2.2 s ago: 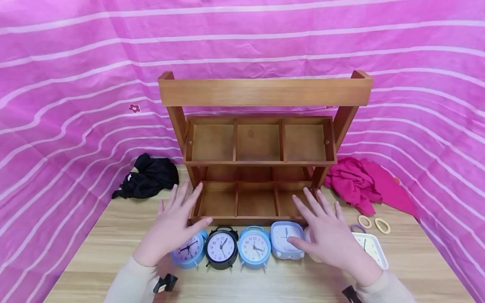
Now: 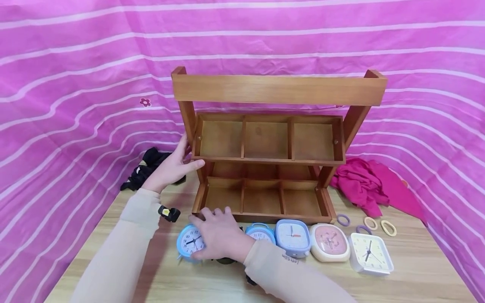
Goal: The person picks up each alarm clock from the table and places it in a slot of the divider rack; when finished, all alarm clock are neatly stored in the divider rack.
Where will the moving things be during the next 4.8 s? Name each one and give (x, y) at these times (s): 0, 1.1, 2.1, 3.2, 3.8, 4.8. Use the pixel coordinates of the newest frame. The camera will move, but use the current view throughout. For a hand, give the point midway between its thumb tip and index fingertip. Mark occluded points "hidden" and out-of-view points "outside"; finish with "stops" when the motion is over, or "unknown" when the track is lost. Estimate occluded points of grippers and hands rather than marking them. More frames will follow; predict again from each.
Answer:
round blue alarm clock: (192, 242) (185, 242) (216, 189) (219, 200) stops
round black alarm clock: (226, 257) (226, 257) (226, 257) (226, 257) (226, 257) (221, 244)
right hand: (184, 240) (178, 244) (209, 191) (213, 198) (214, 196) (214, 248)

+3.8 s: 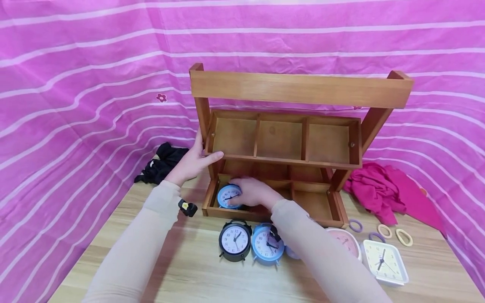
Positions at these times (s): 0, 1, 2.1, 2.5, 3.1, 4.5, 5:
round black alarm clock: (235, 241) (233, 242) (250, 202) (266, 192) (269, 194) (271, 201) (271, 201)
right hand: (225, 194) (224, 245) (242, 205) (260, 194) (263, 197) (263, 209) (258, 244)

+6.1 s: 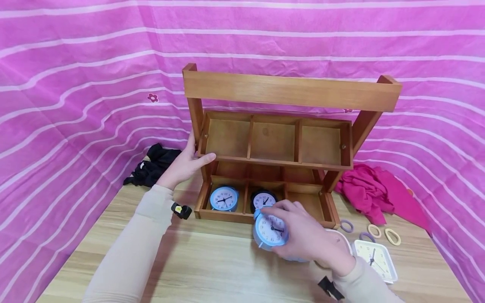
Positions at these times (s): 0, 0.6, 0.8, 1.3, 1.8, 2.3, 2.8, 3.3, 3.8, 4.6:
round blue alarm clock: (271, 230) (304, 201) (307, 201) (307, 203) (307, 206) stops
square pale blue alarm clock: (297, 239) (297, 239) (297, 239) (297, 239) (297, 239) (297, 239) (297, 239) (296, 247) (291, 246) (272, 204)
right hand: (264, 232) (299, 204) (302, 203) (301, 207) (302, 210) (296, 210) (288, 244) (285, 255) (281, 255) (265, 213)

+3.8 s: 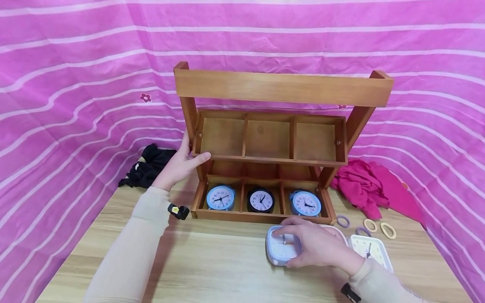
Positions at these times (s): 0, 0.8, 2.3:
square pale blue alarm clock: (283, 245) (268, 203) (217, 136)
right hand: (278, 253) (261, 211) (209, 139)

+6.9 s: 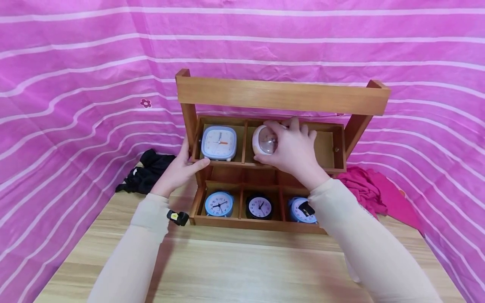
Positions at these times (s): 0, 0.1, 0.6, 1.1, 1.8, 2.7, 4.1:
square white alarm clock: (353, 271) hidden hidden hidden hidden (360, 259) (340, 178)
right hand: (258, 140) (255, 141) (255, 144) (256, 145) (298, 170) (350, 249) (334, 177)

